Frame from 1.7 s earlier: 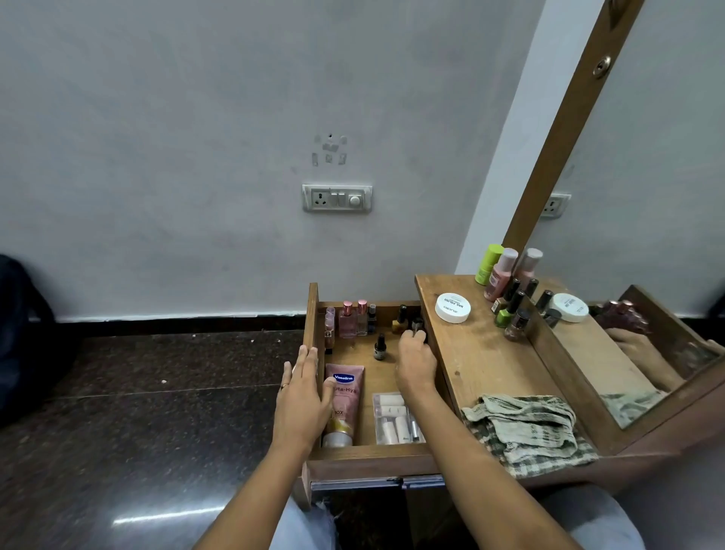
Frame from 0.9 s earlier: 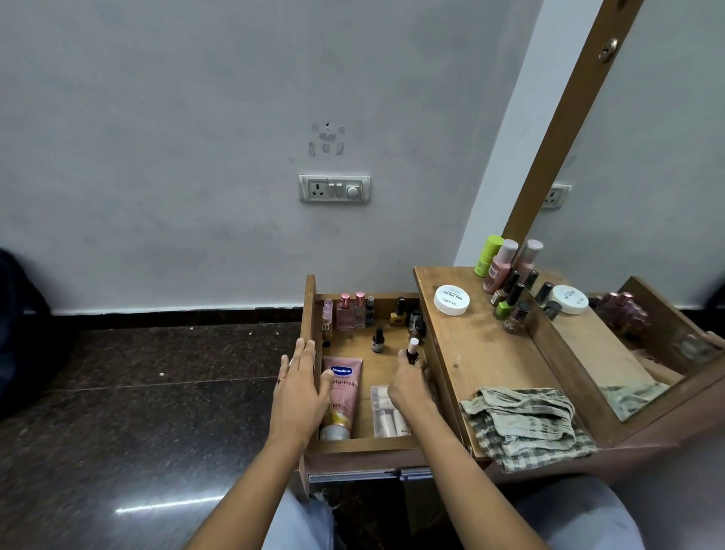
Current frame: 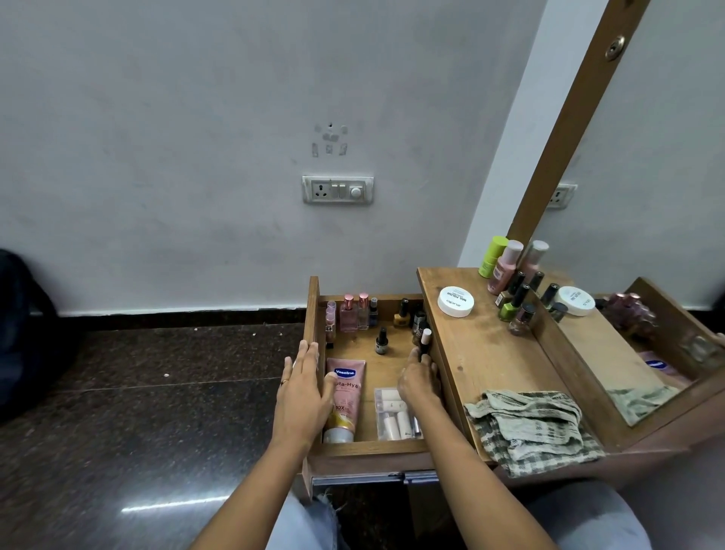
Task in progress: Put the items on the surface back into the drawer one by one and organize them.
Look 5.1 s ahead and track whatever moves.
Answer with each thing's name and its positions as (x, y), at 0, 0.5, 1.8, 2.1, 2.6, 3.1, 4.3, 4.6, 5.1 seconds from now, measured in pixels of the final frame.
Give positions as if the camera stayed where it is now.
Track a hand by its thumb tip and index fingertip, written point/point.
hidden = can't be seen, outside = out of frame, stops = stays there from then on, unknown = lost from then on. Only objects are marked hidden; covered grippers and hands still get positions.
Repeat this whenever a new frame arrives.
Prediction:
brownish nail polish with black cap: (521, 320) (521, 320) (521, 315) (481, 319) (400, 317) hidden (409, 326) stops
right hand: (409, 372)/(421, 345) (408, 374)/(421, 344) (518, 323)/(520, 313) (485, 316)/(490, 303) (406, 311)/(401, 302) (403, 315)/(408, 291) (505, 306)/(523, 284) (511, 311)/(531, 286) (538, 301)/(540, 294)

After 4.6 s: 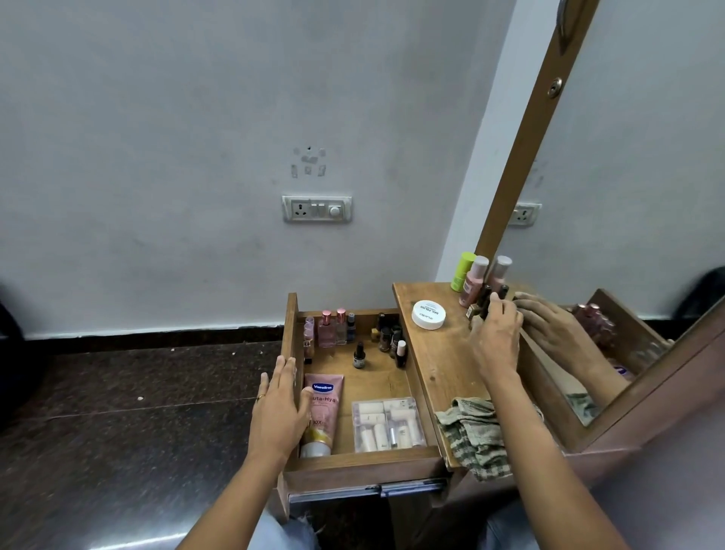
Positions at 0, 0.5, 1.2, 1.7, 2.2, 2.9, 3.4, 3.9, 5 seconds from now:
green nail polish with black cap: hidden (477, 322) (428, 313) (376, 342) (379, 352) stops
gold nail polish with black cap: (475, 307) (475, 307) (475, 307) (475, 307) (475, 307) (475, 307) hidden hidden (376, 335)
right hand: (479, 323)/(497, 299) (504, 313)/(505, 306) (502, 306)/(506, 308) (377, 327)/(379, 321) (386, 331)/(380, 323) (393, 315)/(394, 304) (487, 285)/(495, 266) (521, 317)/(513, 301) (386, 325)/(387, 315)

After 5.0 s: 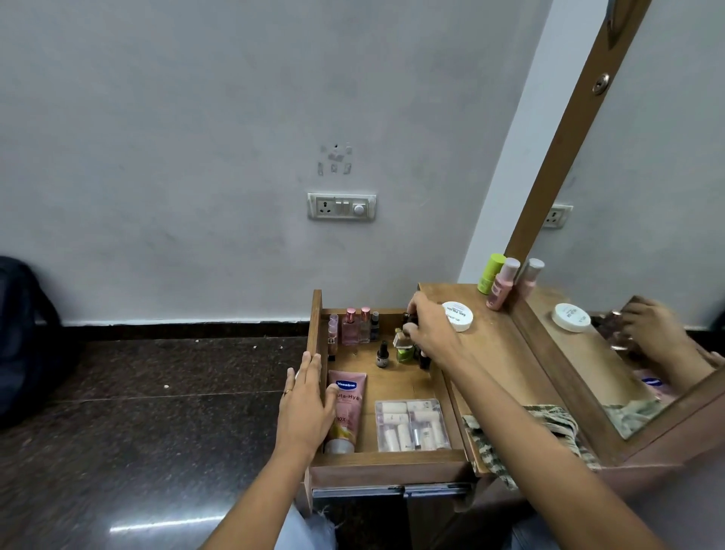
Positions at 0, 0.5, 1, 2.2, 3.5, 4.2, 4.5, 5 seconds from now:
gold nail polish with black cap: (402, 335) (401, 351) (399, 356) (407, 356) stops
right hand: (411, 325)/(413, 315) (414, 337)/(406, 330) (406, 349)/(405, 330) (401, 368)/(403, 355) (458, 292)/(458, 277) unknown

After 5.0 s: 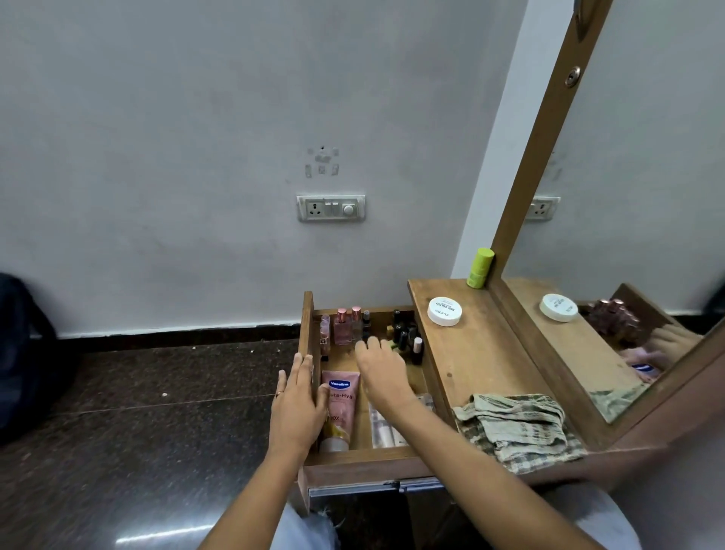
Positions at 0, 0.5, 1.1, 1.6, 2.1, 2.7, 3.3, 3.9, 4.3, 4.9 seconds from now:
small silvery nail polish with black cap: (374, 352) (374, 352) (375, 352) hidden hidden (376, 329) stops
round white cream jar: (444, 311) (444, 311) (444, 311) (444, 311) (444, 311) (438, 308) (366, 314) (347, 351) stops
right hand: (372, 366)/(361, 352) (376, 386)/(370, 366) (374, 343)/(375, 332) (383, 327)/(377, 324) (381, 321)/(377, 312) (431, 317)/(439, 310) (360, 327)/(374, 309) (339, 363)/(357, 339) (370, 303)/(376, 289) (475, 277)/(488, 251)

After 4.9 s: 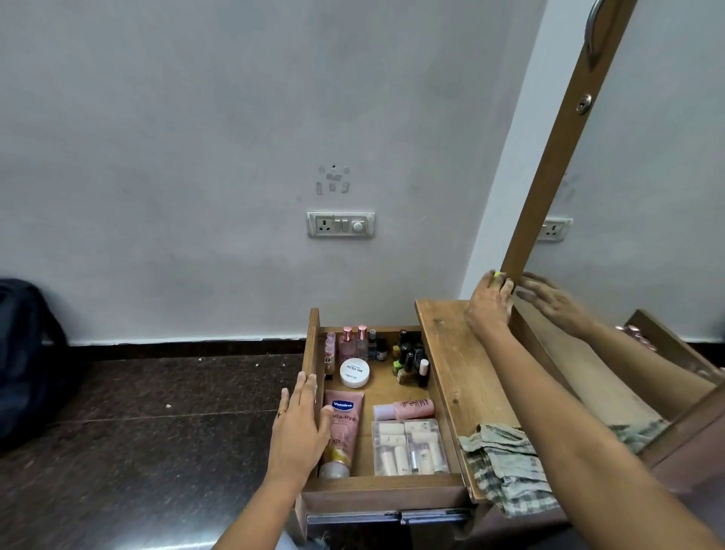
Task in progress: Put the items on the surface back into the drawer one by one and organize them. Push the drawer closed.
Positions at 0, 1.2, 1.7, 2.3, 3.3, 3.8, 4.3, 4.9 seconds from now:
lime green bottle: (495, 285) (398, 337) (379, 369) (395, 382) (414, 384) (425, 385) (425, 385) hidden
wooden drawer: (379, 411) (379, 411) (379, 411) (379, 411) (379, 411) (379, 411) (384, 418) (425, 425)
left hand: (331, 402)/(309, 370) (330, 402)/(309, 370) (329, 402)/(309, 370) (330, 402)/(308, 370) (329, 402)/(309, 371) (329, 402)/(307, 372) (329, 441)/(301, 437) (380, 438)/(352, 424)
right hand: (484, 299)/(498, 273) (400, 329)/(400, 315) (385, 377)/(372, 369) (396, 382)/(384, 373) (399, 378)/(386, 369) (376, 458)/(373, 449) (427, 462)/(420, 421) (474, 457)/(476, 426)

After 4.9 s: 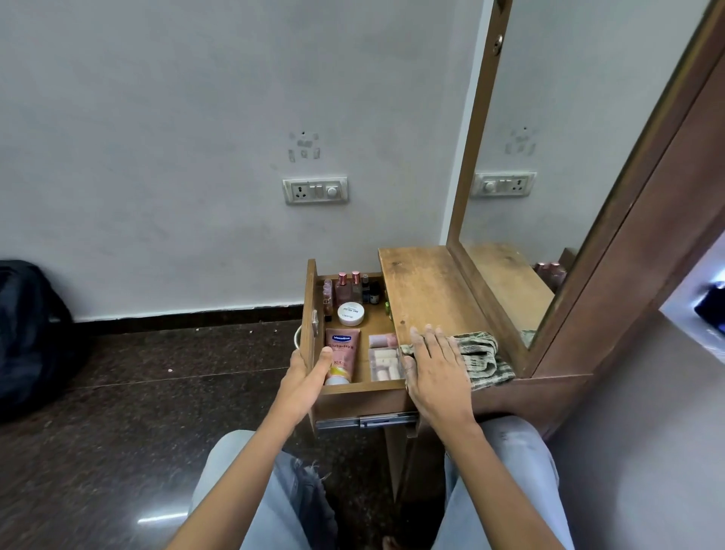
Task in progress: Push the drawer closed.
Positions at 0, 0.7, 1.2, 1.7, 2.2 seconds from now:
wooden drawer: (373, 338) (382, 336) (387, 345) (388, 346) (386, 341)
left hand: (329, 344)/(312, 343) (403, 380)/(365, 350) (439, 386)/(399, 355) (436, 380)/(399, 352) (388, 346)/(356, 314)
right hand: (411, 359)/(418, 339) (417, 357)/(419, 337) (422, 355)/(425, 329) (422, 354)/(424, 329) (414, 332)/(417, 302)

